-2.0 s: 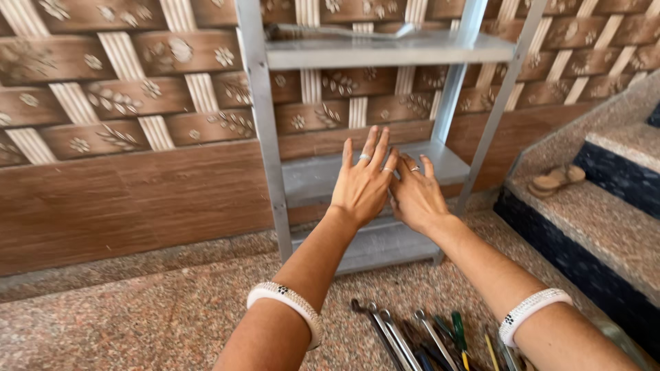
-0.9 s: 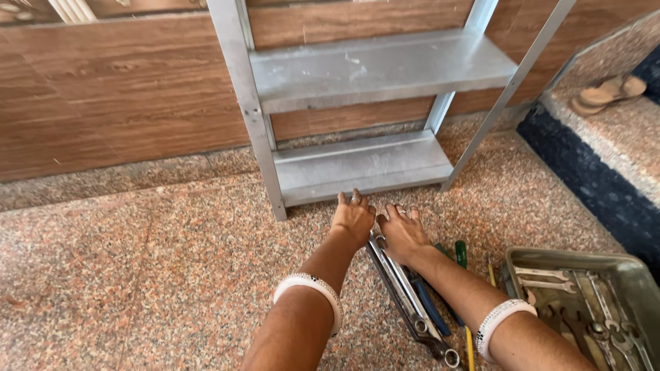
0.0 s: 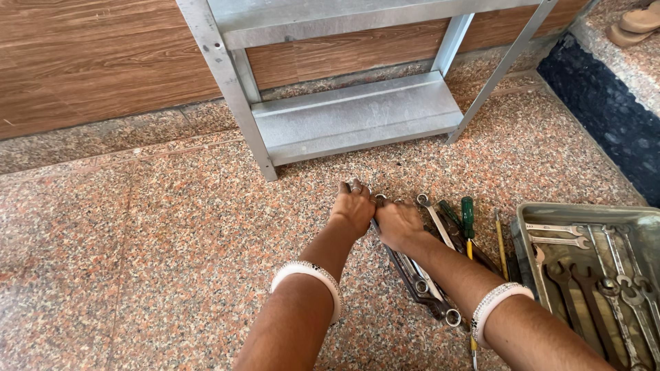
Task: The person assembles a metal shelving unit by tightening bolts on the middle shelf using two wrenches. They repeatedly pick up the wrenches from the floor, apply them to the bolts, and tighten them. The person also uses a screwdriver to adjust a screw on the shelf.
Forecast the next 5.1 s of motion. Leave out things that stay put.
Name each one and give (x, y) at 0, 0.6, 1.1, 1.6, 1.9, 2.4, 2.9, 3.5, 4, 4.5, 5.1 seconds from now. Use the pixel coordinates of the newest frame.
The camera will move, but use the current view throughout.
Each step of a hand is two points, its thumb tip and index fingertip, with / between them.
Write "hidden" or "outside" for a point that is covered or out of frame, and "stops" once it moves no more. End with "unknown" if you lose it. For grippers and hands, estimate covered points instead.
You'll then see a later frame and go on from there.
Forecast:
dark rusty ring wrench: (390, 253) (386, 261) (372, 260) (319, 232) (307, 240) (303, 245) (308, 243) (311, 195) hidden hidden hidden
left hand: (362, 213)/(370, 194) (357, 224)/(363, 210) (343, 237)/(353, 219) (305, 234)/(307, 219) (289, 242)/(288, 233) (302, 244)/(306, 239) (309, 240)/(310, 230) (334, 164)/(337, 156) outside unknown
right hand: (392, 227)/(391, 231) (384, 235)/(385, 239) (366, 241)/(369, 231) (338, 230)/(335, 225) (334, 235)/(322, 213) (338, 238)/(330, 231) (360, 237)/(346, 224) (394, 169)/(376, 154) outside unknown

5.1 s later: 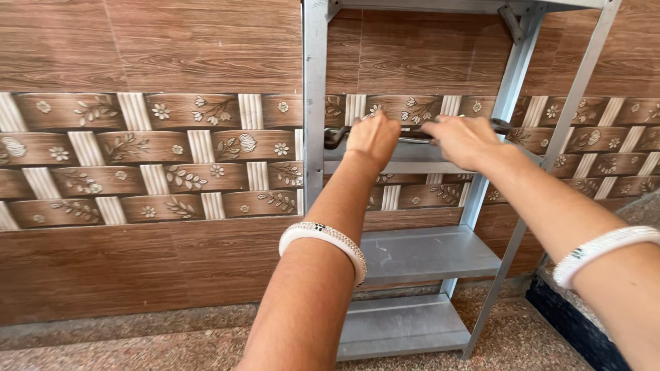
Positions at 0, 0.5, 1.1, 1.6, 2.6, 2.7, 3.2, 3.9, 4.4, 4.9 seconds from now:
dark rusty ring wrench: (415, 131) (398, 140) (394, 142) (391, 139) (389, 136) (391, 135) (400, 138) stops
left hand: (386, 138)/(386, 137) (371, 138)/(374, 136) (369, 142)/(371, 133) (364, 134)/(368, 129) (365, 133)/(368, 125) (366, 132)/(368, 127) (386, 145)/(373, 139) (377, 143)/(373, 143) (383, 143)/(368, 147) (391, 143)/(371, 150)
right hand: (447, 145)/(425, 129) (418, 150)/(405, 138) (421, 150)/(398, 136) (416, 148)/(403, 136) (420, 147)/(411, 131) (433, 149)/(417, 131) (439, 147)/(432, 140) (443, 150)/(428, 148) (440, 154)/(425, 151) (425, 148)/(419, 143)

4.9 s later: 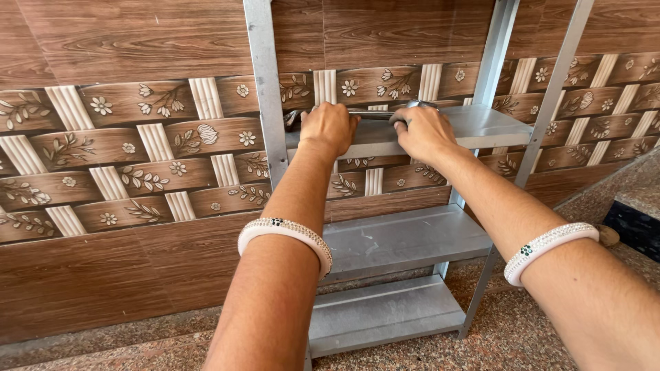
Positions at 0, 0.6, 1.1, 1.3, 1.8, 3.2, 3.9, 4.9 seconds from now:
left hand: (359, 122)/(339, 132) (377, 132)/(354, 134) (369, 202)/(372, 179) (366, 235)/(370, 214) (376, 302)/(376, 280) outside outside outside
right hand: (397, 125)/(391, 120) (441, 139)/(414, 124) (445, 198)/(426, 185) (433, 223)/(416, 209) (438, 271)/(427, 276) outside outside outside

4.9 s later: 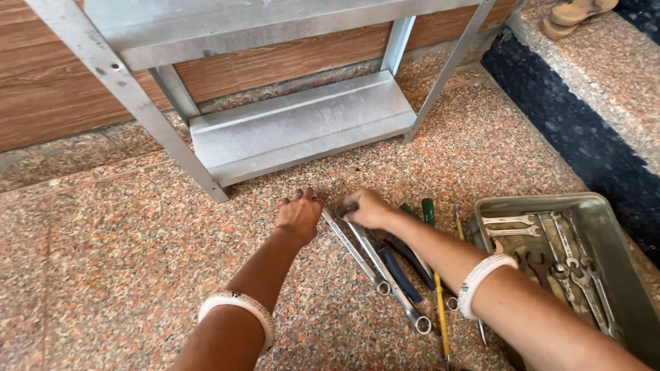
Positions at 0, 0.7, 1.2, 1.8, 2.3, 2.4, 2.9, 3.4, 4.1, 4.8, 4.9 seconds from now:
large silver ring wrench: (381, 268) (372, 334) (330, 262) hidden hidden hidden hidden hidden hidden hidden hidden
left hand: (301, 225)/(311, 215) (338, 232)/(350, 224) (336, 219)/(339, 211) (343, 226)/(344, 217) (341, 212)/(339, 207) (337, 207)/(336, 202) (366, 162)/(355, 147) outside unknown
right hand: (343, 219)/(339, 212) (359, 252)/(371, 240) (354, 239)/(369, 225) (356, 229)/(361, 240) (353, 213)/(350, 214) (353, 213)/(349, 200) (378, 170)/(367, 152) outside unknown

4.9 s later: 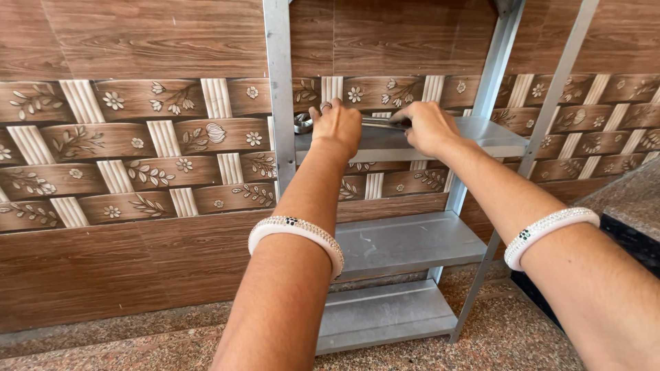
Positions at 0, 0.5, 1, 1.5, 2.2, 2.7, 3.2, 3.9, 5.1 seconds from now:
large silver ring wrench: (373, 123) (368, 128) (365, 127) (366, 126) (366, 126) (363, 128) (361, 127) (360, 126) (367, 121)
left hand: (348, 131)/(348, 123) (343, 141)/(339, 124) (341, 139)/(335, 124) (343, 138)/(339, 123) (341, 136)/(341, 123) (339, 134)/(343, 122) (339, 131)/(344, 121) (341, 130)/(346, 121) (358, 134)/(352, 124)
right hand: (409, 135)/(391, 119) (396, 136)/(381, 125) (397, 135)/(378, 124) (398, 137)/(381, 126) (402, 133)/(383, 127) (385, 126)/(372, 118) (381, 132)/(369, 120) (375, 133)/(363, 124) (384, 134)/(376, 116)

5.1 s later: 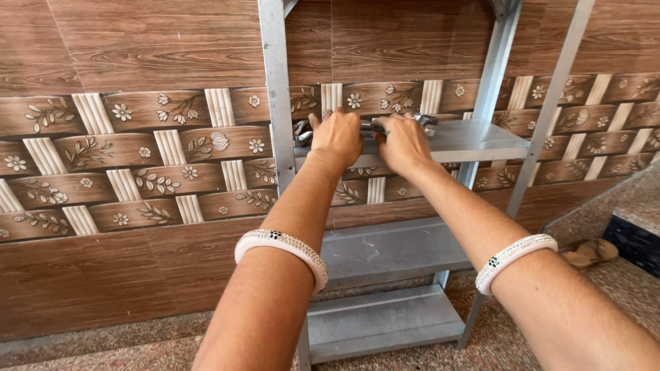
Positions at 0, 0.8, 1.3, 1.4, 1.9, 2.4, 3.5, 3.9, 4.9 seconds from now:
left hand: (357, 140)/(351, 131) (376, 192)/(377, 172) (409, 253)/(412, 219) (412, 267)/(416, 236) (409, 333)/(414, 309) outside outside outside outside
right hand: (384, 140)/(376, 122) (421, 188)/(418, 169) (434, 254)/(433, 232) (434, 270)/(430, 249) (436, 337)/(429, 310) outside/(422, 359) outside outside outside

